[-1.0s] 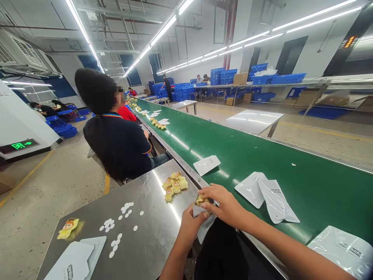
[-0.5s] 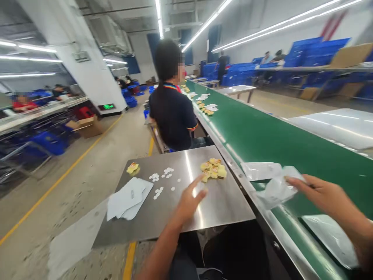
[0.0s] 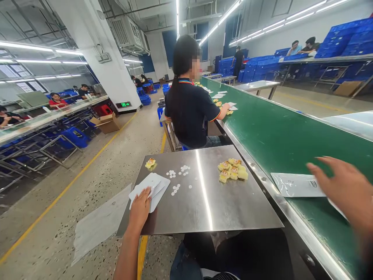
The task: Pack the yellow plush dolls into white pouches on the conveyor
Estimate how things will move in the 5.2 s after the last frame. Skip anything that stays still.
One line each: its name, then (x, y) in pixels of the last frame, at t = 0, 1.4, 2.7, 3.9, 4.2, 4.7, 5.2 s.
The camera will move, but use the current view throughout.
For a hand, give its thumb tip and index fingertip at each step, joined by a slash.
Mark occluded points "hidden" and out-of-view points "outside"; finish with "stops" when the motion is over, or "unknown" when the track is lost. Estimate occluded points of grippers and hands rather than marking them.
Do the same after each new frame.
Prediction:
white pouch: (146, 189) (210, 206) (249, 207) (349, 221) (349, 221) (349, 221) hidden
white pouch: hidden (148, 190) (148, 190) (145, 190) (146, 190) (176, 233) (158, 214)
left hand: (148, 197)/(150, 188) (214, 216)/(210, 214) (243, 218)/(239, 217) (153, 195)/(156, 187) (157, 197)/(155, 188) (183, 250)/(185, 218) (153, 210)/(153, 206)
right hand: (294, 166)/(294, 158) (235, 222)/(227, 219) (266, 189)/(255, 184) unknown

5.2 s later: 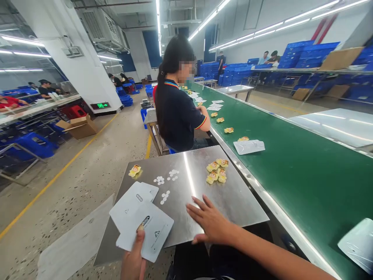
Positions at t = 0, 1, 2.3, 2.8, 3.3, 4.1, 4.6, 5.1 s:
white pouch: (146, 229) (230, 209) (249, 226) (287, 224) (336, 221) hidden hidden hidden
yellow plush doll: (243, 140) (243, 140) (258, 216) hidden hidden hidden hidden hidden
white pouch: (129, 204) (129, 204) (129, 204) (129, 204) (128, 199) (130, 241) (135, 229) (138, 221)
white pouch: hidden hidden hidden hidden hidden (178, 219) (188, 214) (188, 214)
left hand: (141, 225)/(140, 219) (237, 219)/(231, 217) (270, 244)/(263, 224) (185, 209)/(175, 186) (141, 207)/(136, 193) (128, 236)/(127, 235) (126, 229)/(127, 220) (131, 222)/(134, 213)
right hand: (194, 239)/(187, 210) (237, 206)/(233, 206) (269, 229)/(259, 221) unknown

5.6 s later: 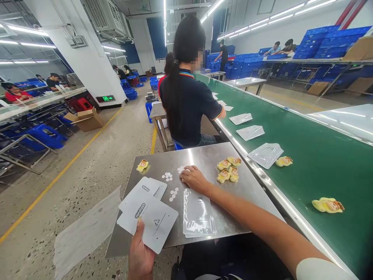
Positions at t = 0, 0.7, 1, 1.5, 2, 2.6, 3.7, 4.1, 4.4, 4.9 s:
white pouch: (147, 218) (199, 209) (249, 231) (301, 257) outside outside outside outside outside outside
yellow plush doll: (328, 205) (328, 205) (328, 205) (328, 205) (328, 205) outside outside hidden hidden hidden
yellow plush doll: (284, 161) (284, 161) (284, 161) (284, 161) (284, 161) (284, 161) (284, 161) (284, 161) outside hidden
left hand: (141, 219)/(140, 210) (198, 213)/(197, 213) (248, 234)/(243, 229) (290, 260)/(282, 251) outside/(319, 277) outside outside outside outside/(316, 275) outside
right hand: (184, 179)/(183, 179) (204, 175)/(199, 176) (276, 230)/(261, 224) (333, 262)/(314, 255) outside outside outside outside outside outside

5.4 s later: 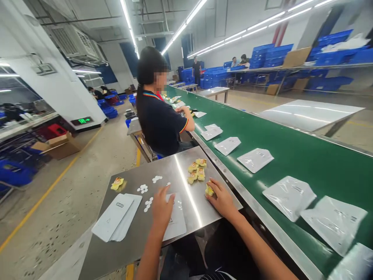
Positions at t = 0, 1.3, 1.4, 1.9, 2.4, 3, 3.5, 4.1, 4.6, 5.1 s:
yellow plush doll: (210, 189) (207, 189) (207, 189) (207, 189) (207, 189) (207, 189) (205, 191) (222, 206) hidden hidden
white pouch: (175, 218) (141, 221) (140, 221) (134, 226) (132, 228) (175, 216) (193, 217) (209, 218) (247, 221) (241, 165)
white pouch: hidden (195, 139) (195, 139) (195, 139) (195, 139) (195, 139) (195, 139) (195, 139) (195, 139) (261, 166)
left hand: (175, 195)/(173, 186) (142, 212)/(145, 209) (143, 214)/(146, 212) (131, 219)/(129, 214) (128, 222)/(129, 217) (192, 221)/(190, 216) (200, 220)/(198, 219) (221, 227)/(217, 222) (252, 228)/(250, 223) (237, 150)/(237, 153)
right hand: (209, 195)/(208, 184) (154, 181)/(153, 179) (148, 187)/(148, 182) (152, 187)/(151, 185) (151, 195)/(151, 194) (178, 211)/(178, 214) (203, 188)/(208, 188) (219, 216)/(224, 203) (248, 209)/(240, 220) (256, 159)/(259, 156)

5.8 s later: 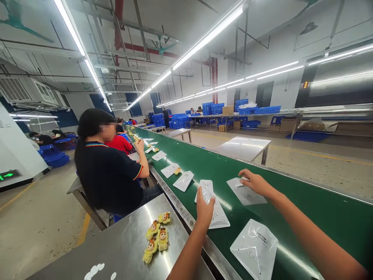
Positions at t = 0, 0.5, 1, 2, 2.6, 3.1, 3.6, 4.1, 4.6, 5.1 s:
white pouch: (217, 214) outside outside outside outside outside outside outside hidden hidden
white pouch: (206, 190) (181, 224) (167, 228) outside outside (262, 270) (262, 270) hidden hidden hidden
white pouch: (246, 191) (179, 267) stops
yellow plush doll: (177, 170) (177, 170) (176, 176) outside hidden hidden hidden hidden hidden hidden
left hand: (214, 196)/(202, 186) (176, 212)/(179, 208) (170, 225)/(172, 226) outside outside outside outside outside outside outside
right hand: (240, 182)/(237, 178) (176, 189)/(178, 187) (174, 175)/(176, 174) (171, 269)/(172, 251) outside (221, 204)/(230, 199) outside outside outside outside

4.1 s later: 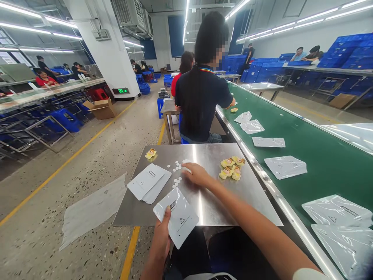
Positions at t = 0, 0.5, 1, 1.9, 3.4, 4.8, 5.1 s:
white pouch: (176, 217) (174, 217) (175, 218) (197, 215) (247, 221) outside outside
yellow plush doll: hidden hidden (235, 172) (235, 172) (258, 203) hidden hidden
white pouch: (252, 127) (252, 127) (252, 127) (252, 127) (252, 127) (326, 185) (313, 215)
left hand: (172, 207)/(170, 203) (168, 210)/(167, 204) (170, 212)/(170, 207) (190, 205)/(190, 201) (247, 228)/(242, 222) (310, 183)/(306, 187) (313, 216)/(309, 202)
right hand: (182, 172)/(180, 169) (171, 176)/(168, 172) (207, 196)/(201, 186) (232, 222)/(224, 218) (247, 209)/(256, 197) (320, 200)/(311, 189) (310, 208)/(300, 205)

